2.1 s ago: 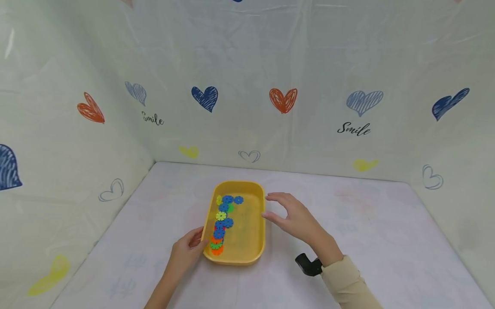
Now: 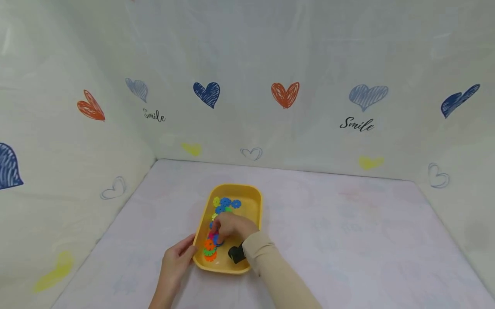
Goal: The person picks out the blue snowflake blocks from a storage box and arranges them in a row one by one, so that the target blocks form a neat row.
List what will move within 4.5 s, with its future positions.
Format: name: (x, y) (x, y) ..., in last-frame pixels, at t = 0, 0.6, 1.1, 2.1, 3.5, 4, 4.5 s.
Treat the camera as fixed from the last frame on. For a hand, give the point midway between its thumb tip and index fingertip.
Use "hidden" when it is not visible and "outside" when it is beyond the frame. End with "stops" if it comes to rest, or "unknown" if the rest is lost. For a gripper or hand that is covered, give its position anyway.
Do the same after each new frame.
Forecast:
blue snowflake block: (217, 239) (219, 232) (221, 231) (227, 215) (276, 212) (280, 215) (278, 217)
right hand: (212, 242) (213, 242) (215, 239) (226, 220) (280, 216) (283, 218) (280, 221)

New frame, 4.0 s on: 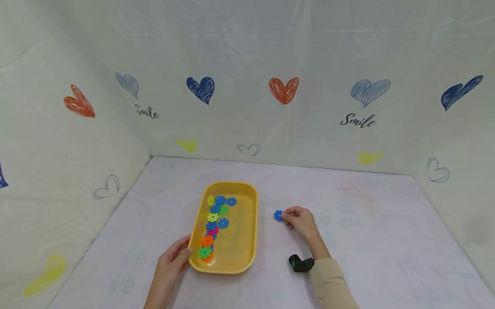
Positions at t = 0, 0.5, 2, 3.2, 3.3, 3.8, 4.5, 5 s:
right hand: (282, 217) (279, 219) (277, 217) (246, 209) (238, 211) (208, 228) (209, 250) (206, 248)

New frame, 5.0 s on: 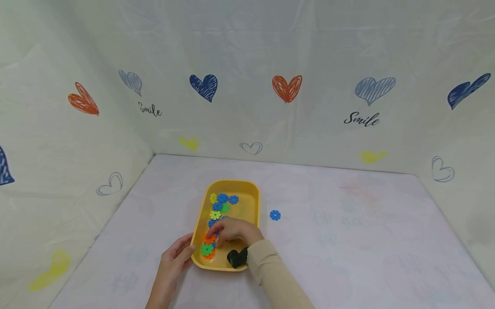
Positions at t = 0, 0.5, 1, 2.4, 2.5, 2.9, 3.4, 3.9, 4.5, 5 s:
blue snowflake block: hidden (211, 245) (211, 245) (224, 233) (227, 231) (230, 217) (255, 206) (276, 206) (286, 212) (287, 214)
right hand: (208, 245) (207, 244) (207, 250) (225, 233) (227, 231) (233, 221) (259, 210) (279, 211) (289, 216) (290, 217)

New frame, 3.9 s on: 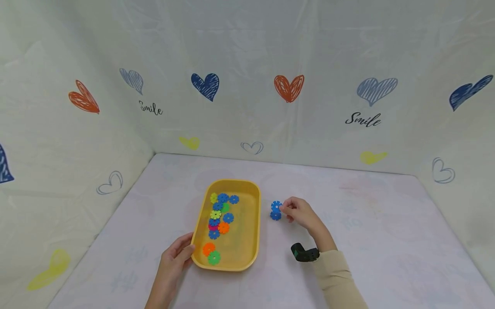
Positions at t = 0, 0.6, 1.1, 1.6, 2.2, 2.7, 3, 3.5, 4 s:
blue snowflake block: (277, 206) (287, 212) (288, 214) stops
right hand: (280, 211) (290, 216) (291, 217) (291, 220) (291, 220) (291, 221) (291, 221) (291, 220) (292, 216)

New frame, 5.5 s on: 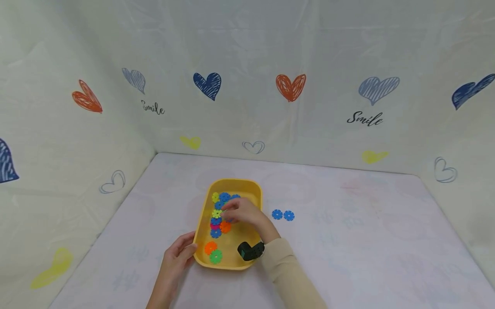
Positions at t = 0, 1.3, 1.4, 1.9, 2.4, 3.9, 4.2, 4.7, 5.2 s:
blue snowflake block: (216, 233) (216, 233) (216, 233) (216, 233) (216, 233) (218, 226) (228, 218) (252, 211) (275, 209)
right hand: (218, 215) (212, 235) (212, 236) (212, 236) (213, 236) (219, 226) (231, 219) (256, 212) (280, 211)

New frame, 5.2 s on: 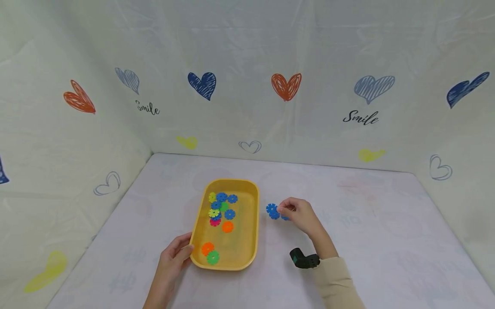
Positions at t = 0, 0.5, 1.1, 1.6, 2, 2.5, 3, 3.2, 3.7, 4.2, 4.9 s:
blue snowflake block: (271, 209) (288, 211) (299, 214) stops
right hand: (276, 211) (295, 214) (305, 218) (304, 220) (303, 220) (304, 221) (304, 220) (304, 221) (304, 221) (306, 211) (267, 200)

